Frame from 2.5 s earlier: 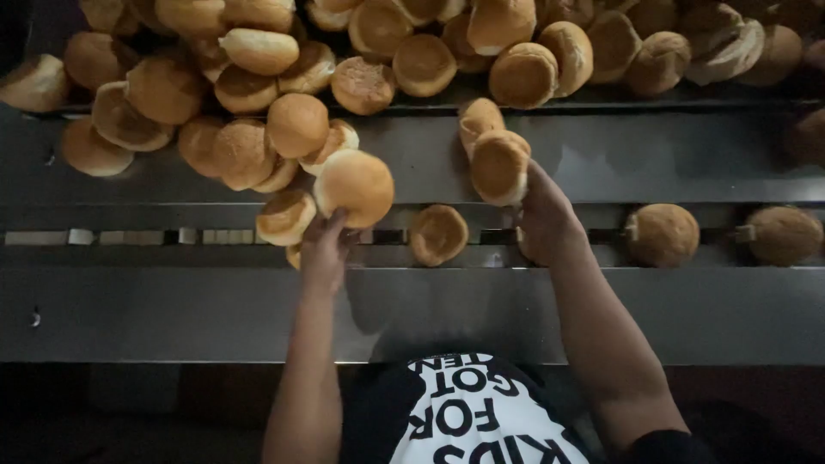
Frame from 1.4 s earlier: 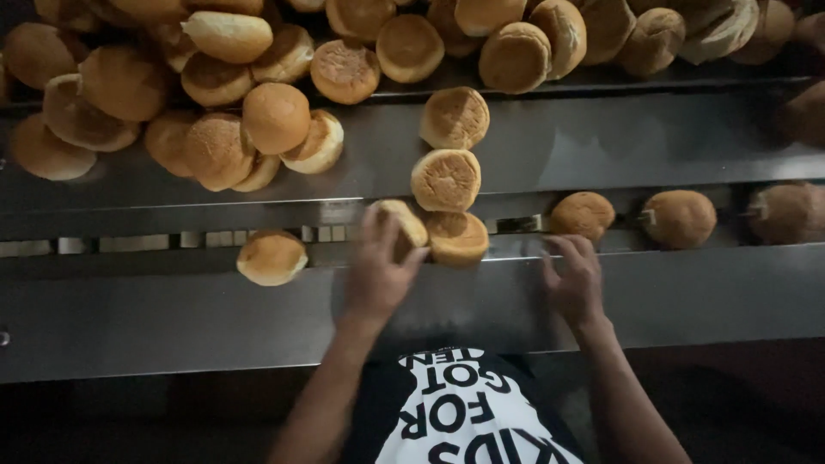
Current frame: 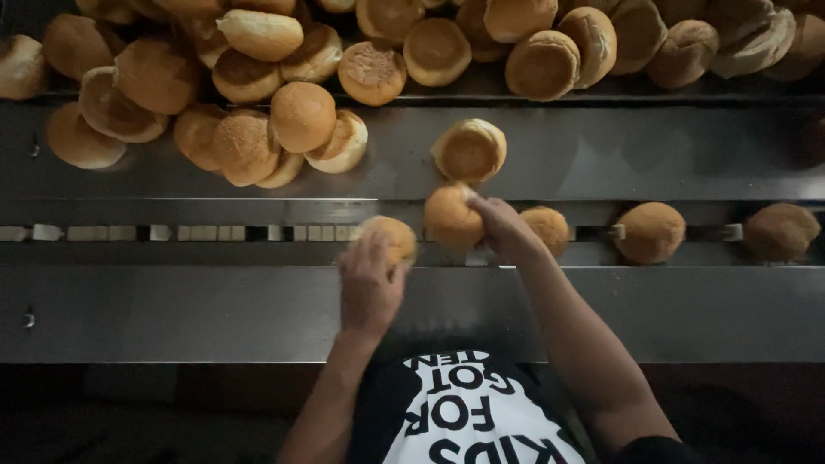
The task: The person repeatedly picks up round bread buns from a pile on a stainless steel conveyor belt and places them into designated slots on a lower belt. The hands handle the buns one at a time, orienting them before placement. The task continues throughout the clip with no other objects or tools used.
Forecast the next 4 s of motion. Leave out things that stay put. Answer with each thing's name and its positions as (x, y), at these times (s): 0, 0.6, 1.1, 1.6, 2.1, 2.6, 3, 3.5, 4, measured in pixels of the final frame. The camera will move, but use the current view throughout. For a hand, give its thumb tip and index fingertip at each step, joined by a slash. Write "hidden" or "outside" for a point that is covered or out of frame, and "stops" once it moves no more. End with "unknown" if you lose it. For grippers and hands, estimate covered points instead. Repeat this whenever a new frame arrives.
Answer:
round golden bun: (387, 242) (365, 245) (376, 279) (376, 279) (376, 279) (376, 279) (376, 279) (376, 279) hidden
round golden bun: (454, 215) (503, 281) (503, 281) (503, 281) (503, 281) (503, 281) hidden hidden hidden
round golden bun: (469, 151) (469, 151) (396, 215) (353, 242) (305, 268) stops
pale-edged bun: (339, 142) (339, 142) (326, 145) (276, 242) (186, 278) stops
round golden bun: (303, 116) (303, 116) (303, 116) (303, 116) (303, 116) (324, 135) (365, 189) (398, 237) (449, 241)
round golden bun: (245, 146) (245, 146) (245, 146) (245, 146) (245, 146) (252, 149) (186, 209) (294, 229) (351, 231)
left hand: (400, 265)/(390, 233) (394, 243)/(372, 218) (329, 172)/(328, 154) (274, 252)/(271, 234) (282, 184)/(219, 145) (255, 173)/(226, 146) (182, 236)/(150, 211) (284, 264)/(268, 229) (287, 192)/(268, 175)
right hand: (460, 199)/(467, 212) (474, 194)/(487, 148) (439, 210)/(442, 199) (416, 232)/(425, 226) (316, 160)/(329, 105) (357, 147)/(352, 115) (393, 188)/(391, 160) (424, 235)/(403, 213) (371, 124)/(371, 72)

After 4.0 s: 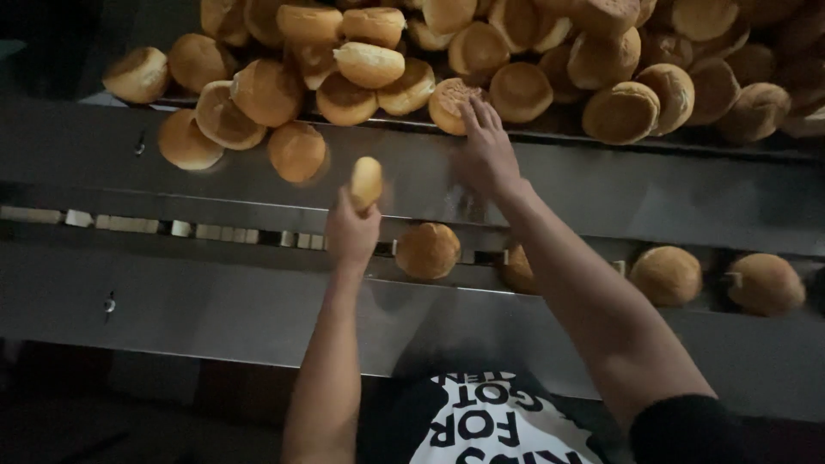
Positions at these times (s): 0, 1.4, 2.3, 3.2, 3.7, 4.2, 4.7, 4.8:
round golden bun: (366, 183) (479, 251) (806, 259) (806, 259) (806, 259) (806, 259) hidden hidden
rough-bottomed bun: (454, 106) (725, 212) stops
round golden bun: (297, 152) (303, 140) (287, 204) (610, 240) stops
round golden bun: (521, 92) (521, 92) (416, 217) (487, 232) (570, 202) (737, 233) stops
round golden bun: (346, 101) (346, 101) (346, 101) (346, 101) (357, 95) (438, 179) (380, 237) (376, 237)
round golden bun: (406, 86) (406, 86) (406, 86) (406, 86) (422, 97) (486, 202) (463, 248) (467, 248)
pale-sided bun: (370, 63) (370, 63) (370, 63) (370, 63) (371, 76) (443, 149) (443, 126) (443, 126)
left hand: (372, 208)/(355, 191) (332, 164)/(285, 128) (309, 236)/(281, 218) (377, 166)/(354, 134) (384, 119)/(388, 112) (436, 200)/(439, 187) (333, 228)/(337, 229) (327, 231)/(324, 235)
right hand: (454, 152)/(463, 105) (494, 230)/(490, 221) (432, 229)/(429, 212) (487, 288)/(496, 237) (520, 270)/(544, 230) (491, 214)/(501, 188) (452, 251)/(463, 252) (467, 245)/(475, 245)

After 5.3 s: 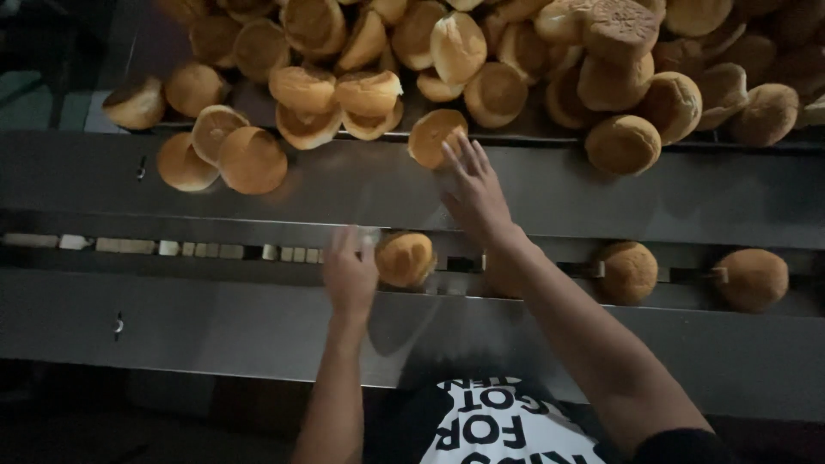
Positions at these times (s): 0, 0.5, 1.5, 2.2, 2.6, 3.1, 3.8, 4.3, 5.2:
pale-sided bun: (437, 138) (410, 208) (590, 265) (590, 265) (590, 265) (590, 265) (590, 265) (590, 265) hidden
large golden bun: (253, 160) (255, 156) (389, 253) (481, 263) stops
round golden bun: (623, 144) (623, 144) (594, 155) (318, 264) (300, 253) (355, 249) (765, 328) stops
round golden bun: (672, 106) (672, 106) (672, 106) (656, 117) (501, 217) (448, 256) (551, 249) (817, 336) (817, 336)
pale-sided bun: (303, 88) (303, 88) (303, 88) (303, 88) (303, 88) (303, 88) (308, 80) (429, 192) (378, 252)
round golden bun: (369, 92) (369, 92) (369, 92) (369, 92) (369, 92) (369, 92) (380, 89) (471, 227) (491, 269)
round golden bun: (308, 126) (308, 126) (308, 126) (308, 126) (308, 126) (308, 126) (307, 115) (316, 152) (329, 207)
left hand: (368, 239)/(356, 228) (281, 182)/(233, 147) (379, 278)/(354, 242) (294, 267)/(274, 248) (280, 260)/(268, 247) (363, 259)/(338, 238) (349, 120)/(345, 86) (424, 246)/(445, 220) (355, 245)/(330, 209)
right hand: (444, 191)/(439, 142) (417, 236)/(408, 211) (597, 165)/(614, 156) (635, 143)/(681, 95) (499, 237)/(521, 205) (442, 265)/(453, 236) (532, 259)/(543, 229) (460, 259)/(471, 217) (494, 260)/(516, 231)

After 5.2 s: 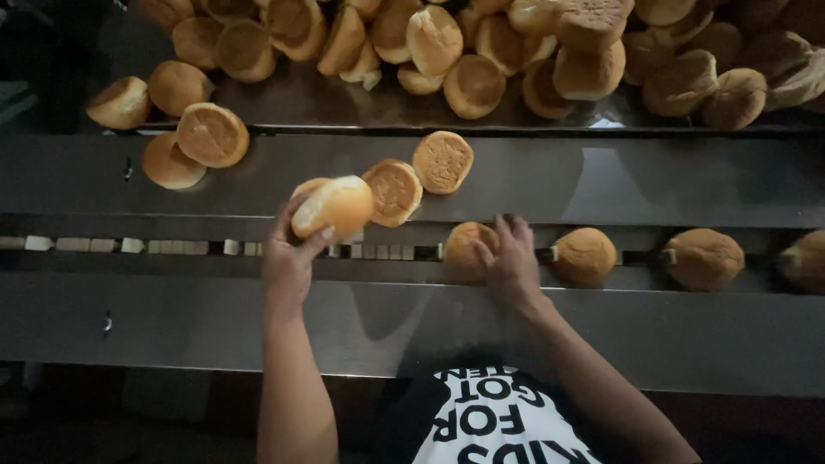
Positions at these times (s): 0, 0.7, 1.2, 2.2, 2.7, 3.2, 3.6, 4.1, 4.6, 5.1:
pale-sided bun: (333, 209) (394, 292) (500, 252) outside outside outside outside hidden hidden hidden
round golden bun: (470, 251) outside outside outside outside outside hidden hidden hidden hidden
round golden bun: (308, 193) (308, 193) (380, 229) (457, 252) stops
round golden bun: (391, 192) (391, 192) (391, 192) (438, 188) (430, 237) (481, 224) (645, 228) stops
rough-bottomed bun: (442, 161) (442, 161) (442, 161) (494, 188) (613, 245) outside outside outside outside hidden
round golden bun: (589, 70) (589, 70) (589, 70) (589, 70) (589, 70) (589, 70) (559, 54) (501, 175) (538, 248) (664, 258)
round golden bun: (545, 90) (545, 90) (545, 90) (545, 90) (545, 90) (545, 90) (534, 106) (488, 226) (413, 237) (471, 256)
rough-bottomed bun: (594, 19) (594, 19) (594, 19) (594, 19) (594, 19) (594, 19) (521, 86) (438, 163) (431, 169) (431, 169)
left hand: (335, 229)/(310, 195) (384, 285)/(370, 266) (403, 254)/(383, 210) (419, 216)/(420, 178) (396, 258)/(367, 240) (415, 251)/(406, 231) (479, 222)/(457, 194) (482, 218)/(439, 198) (396, 262)/(393, 255) (466, 260)/(457, 257)
right hand: (475, 244)/(497, 216) (420, 308)/(415, 253) (525, 256)/(527, 245) (500, 202)/(494, 182) (614, 242)/(616, 235) (634, 124)/(675, 81) (557, 87)/(568, 59) (479, 213)/(481, 192) (517, 252)/(518, 247) (467, 225)/(469, 189)

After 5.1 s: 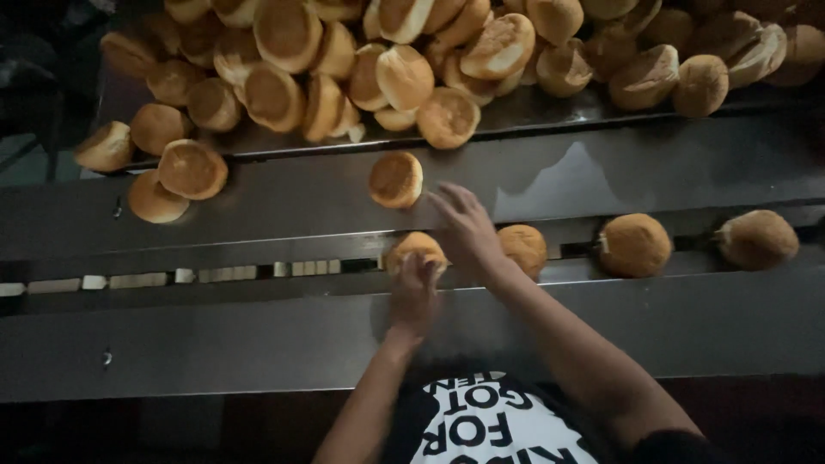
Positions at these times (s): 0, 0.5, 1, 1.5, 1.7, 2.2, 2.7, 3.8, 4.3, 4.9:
round golden bun: (415, 258) (568, 223) (568, 223) (568, 223) (568, 223) (568, 223) hidden hidden hidden hidden
rough-bottomed bun: (396, 179) (377, 252) (494, 233) (494, 233) (494, 233) (494, 233) hidden hidden hidden hidden
pale-sided bun: (322, 107) (322, 107) (344, 169) (344, 249) (348, 253) (301, 266) (301, 281) (334, 303) (295, 307) (330, 254)
round golden bun: hidden (358, 118) (358, 118) (367, 204) (369, 206) (313, 219) (302, 231) (359, 266) (411, 240) (411, 246)
round golden bun: (701, 85) (701, 85) (701, 85) (621, 157) (530, 188) (450, 253) (408, 256) stops
round golden bun: hidden (433, 200) (433, 200) (433, 200) (433, 200) (433, 200) (489, 204) (701, 228) stops
left hand: (437, 263)/(430, 260) (363, 260)/(342, 238) (352, 188)/(329, 169) (323, 238)/(338, 241) (329, 246)/(338, 246) (283, 269)/(293, 265) (283, 278)/(289, 285) (319, 295)/(328, 279) (274, 301)/(280, 279) (336, 262)/(323, 255)
right hand: (433, 229)/(428, 194) (389, 251)/(408, 258) (516, 209)/(521, 208) (612, 178)/(635, 150) (532, 213)/(543, 178) (463, 284)/(458, 245) (505, 229)/(514, 191) (414, 314)/(414, 239) (447, 283)/(444, 229) (456, 278)/(450, 239)

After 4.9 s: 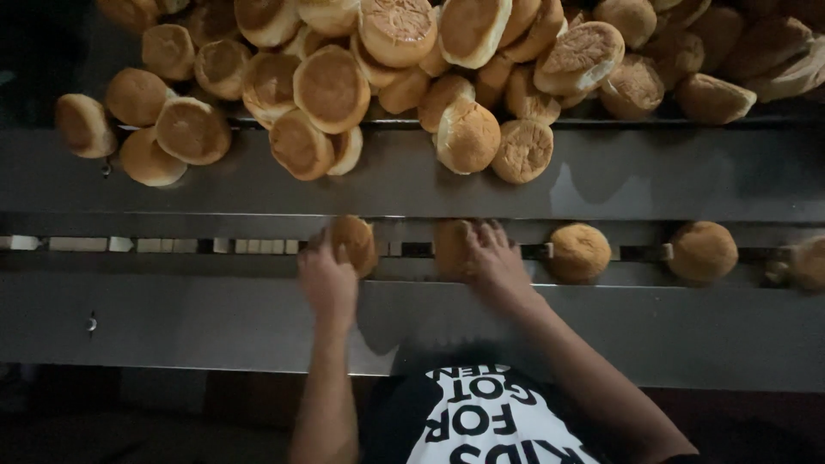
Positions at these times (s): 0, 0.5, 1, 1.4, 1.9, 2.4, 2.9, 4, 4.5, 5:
pale-sided bun: (352, 245) (524, 248) (524, 248) (524, 248) (524, 248) (524, 248) (524, 248) hidden hidden hidden
round golden bun: (455, 249) (680, 252) (680, 252) (680, 252) (680, 252) (680, 252) hidden hidden hidden hidden
rough-bottomed bun: (522, 151) (505, 153) (505, 182) (429, 249) (481, 241) (481, 241) (481, 241) (481, 241) hidden hidden
torn-edged bun: (468, 135) (468, 135) (416, 156) (344, 202) (376, 226) (308, 234) (318, 247) (403, 239) (460, 245) (460, 245)
torn-edged bun: (445, 99) (445, 99) (432, 111) (392, 209) (412, 223) (349, 252) (451, 208) (715, 251) stops
round golden bun: hidden hidden (457, 152) (377, 173) stops
rough-bottomed bun: (532, 97) (532, 97) (532, 97) (532, 97) (532, 97) (532, 97) (532, 97) (532, 97) (465, 143) (408, 245)
round golden bun: (300, 144) (300, 144) (300, 144) (300, 144) (300, 144) (300, 144) (300, 144) (300, 144) (300, 136) (341, 200)
left hand: (343, 248)/(330, 239) (434, 226)/(417, 183) (425, 181)/(409, 135) (356, 205)/(332, 171) (381, 228)/(363, 193) (302, 231)/(290, 221) (312, 250)/(295, 236) (423, 257)/(398, 214) (346, 163)/(291, 128) (324, 192)/(308, 178)
right hand: (467, 274)/(464, 232) (496, 195)/(515, 138) (527, 171)/(511, 174) (447, 247)/(443, 240) (412, 264)/(436, 191) (440, 272)/(445, 220) (470, 215)/(473, 196) (504, 178)/(525, 136) (479, 149)/(486, 127) (431, 224)/(432, 233)

